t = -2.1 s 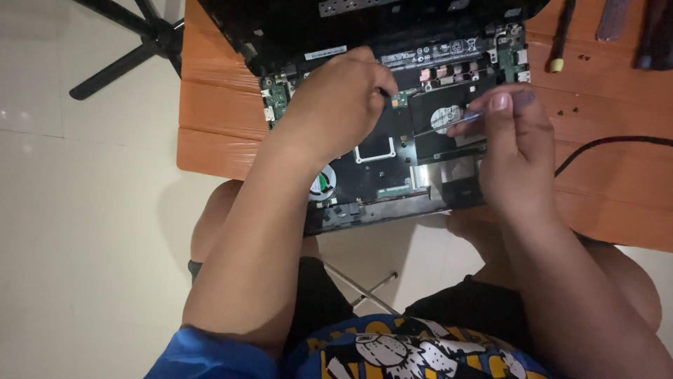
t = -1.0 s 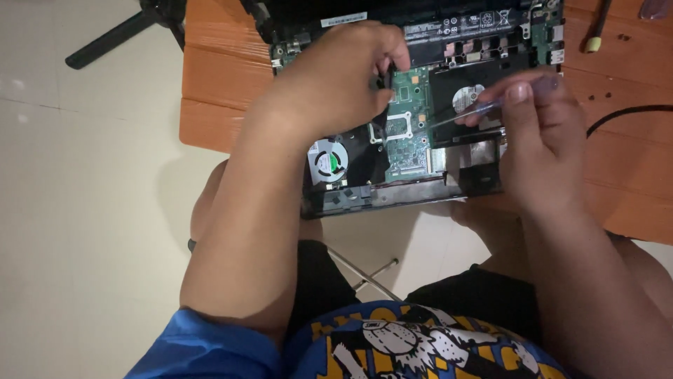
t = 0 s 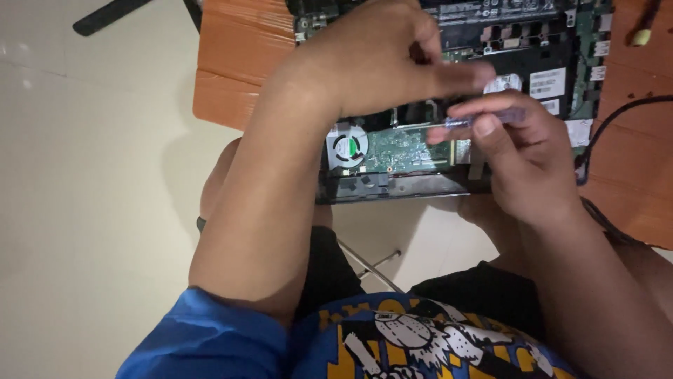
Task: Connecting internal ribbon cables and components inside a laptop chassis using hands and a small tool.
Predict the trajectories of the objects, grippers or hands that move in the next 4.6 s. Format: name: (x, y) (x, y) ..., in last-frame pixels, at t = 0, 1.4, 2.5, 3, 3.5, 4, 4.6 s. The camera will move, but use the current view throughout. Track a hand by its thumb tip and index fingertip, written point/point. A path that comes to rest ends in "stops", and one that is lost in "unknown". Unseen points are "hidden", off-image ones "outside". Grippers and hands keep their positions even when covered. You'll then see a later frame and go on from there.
small screwdriver with clear purple handle: (463, 122) (470, 122) (461, 131) (461, 132) (447, 144) (434, 182) (448, 156)
black plastic insulating sheet: (415, 89) (428, 83) stops
left hand: (483, 82)/(421, 80) (425, 63)/(419, 57) (427, 63)/(421, 56) (428, 63)/(422, 55) (428, 61)/(419, 58) (429, 62)/(418, 62) (432, 61)/(424, 53)
right hand: (479, 119)/(456, 113) (486, 103)/(470, 116) (476, 109)/(463, 122) (478, 108)/(462, 124) (458, 127)/(448, 133) (423, 186)/(437, 159) (449, 154)/(452, 151)

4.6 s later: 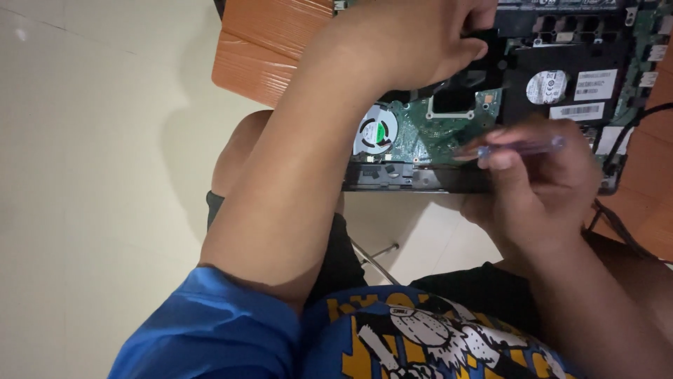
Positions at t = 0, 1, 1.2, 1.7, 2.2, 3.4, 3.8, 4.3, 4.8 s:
small screwdriver with clear purple handle: (490, 151) (467, 145) (472, 142) (467, 145) (478, 146) (460, 157) (457, 158) (444, 166) (436, 170)
right hand: (492, 148)/(494, 146) (475, 148)/(475, 138) (481, 143)/(481, 135) (477, 145)/(477, 137) (490, 138)/(487, 137) (469, 154)/(463, 150) (466, 155)/(462, 152) (451, 171)/(445, 161) (446, 174)/(438, 165)

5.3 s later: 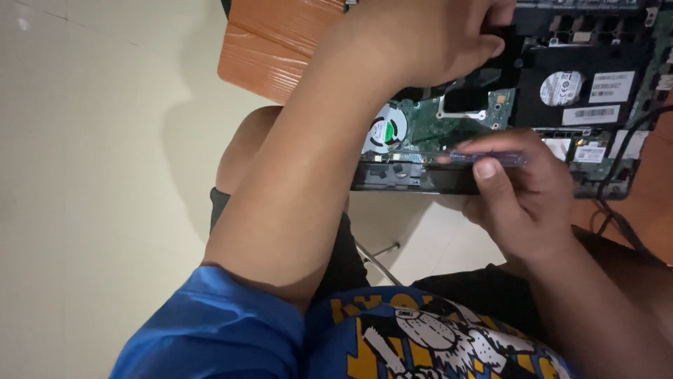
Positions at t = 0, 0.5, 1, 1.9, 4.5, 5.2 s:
small screwdriver with clear purple handle: (461, 157) (475, 152) (476, 137) (467, 142) (524, 105) (532, 100)
black plastic insulating sheet: (482, 74) (484, 70) (484, 71) (483, 69) (465, 65) (453, 75)
left hand: (495, 43)/(482, 39) (493, 48)/(483, 36) (494, 46)/(483, 35) (495, 40)/(482, 35) outside (394, 116)/(424, 34)
right hand: (480, 161)/(466, 150) (497, 157)/(487, 144) (492, 151)/(485, 132) (482, 156)/(474, 137) (551, 105)/(540, 93) (571, 90)/(545, 85)

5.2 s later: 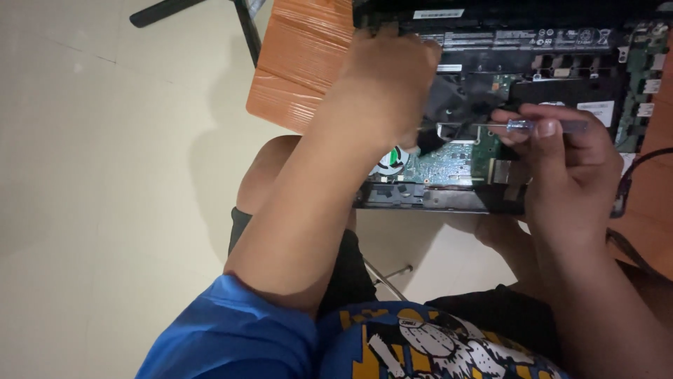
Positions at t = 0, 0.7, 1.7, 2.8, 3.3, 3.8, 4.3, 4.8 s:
small screwdriver with clear purple handle: (515, 126) (527, 128) (450, 158) (448, 156) (442, 162) (449, 168) (465, 162) (464, 163)
black plastic insulating sheet: (450, 105) (463, 89) stops
left hand: (398, 141)/(423, 71) (413, 93)/(420, 105) (458, 67)/(456, 57) (457, 70)/(451, 59) stops
right hand: (546, 117)/(527, 113) (562, 117)/(538, 122) (458, 180)/(451, 155) (458, 181)/(450, 157) (452, 185)/(442, 160) (459, 186)/(450, 163) (477, 177)/(467, 156) (475, 175)/(465, 156)

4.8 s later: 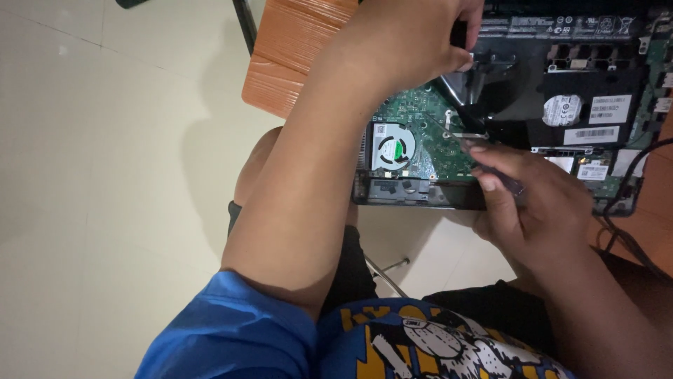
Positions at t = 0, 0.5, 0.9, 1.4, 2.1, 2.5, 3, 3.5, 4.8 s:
small screwdriver with clear purple handle: (476, 160) (483, 178) (480, 186) (472, 194) (483, 191) (468, 193) (480, 191) (493, 190) (551, 171)
right hand: (488, 174)/(477, 153) (495, 186)/(479, 169) (494, 191)/(479, 179) (484, 201)/(468, 186) (500, 193)/(488, 184) (479, 202)/(468, 184) (495, 193)/(484, 183) (510, 185)/(494, 177) (576, 163)/(547, 156)

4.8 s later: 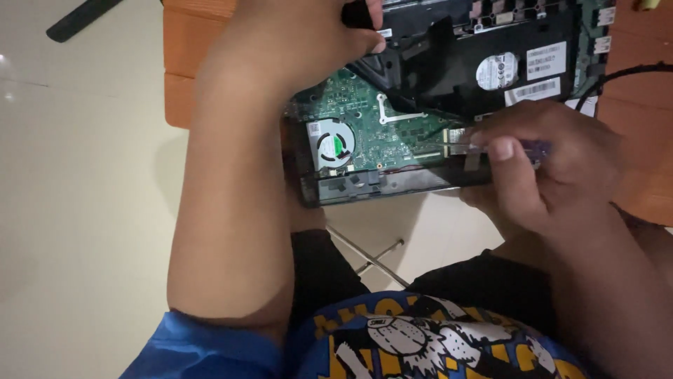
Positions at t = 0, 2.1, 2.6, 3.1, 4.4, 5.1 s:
small screwdriver with clear purple handle: (482, 148) (433, 164) (471, 134) (456, 139) hidden outside
black plastic insulating sheet: (400, 65) (420, 60) (413, 59) (402, 59) (396, 85) (360, 84)
left hand: (370, 39)/(368, 34) (356, 43)/(356, 41) unknown
right hand: (501, 137)/(478, 132) (427, 174)/(450, 126) (462, 136)/(520, 89) (451, 144)/(501, 96) unknown

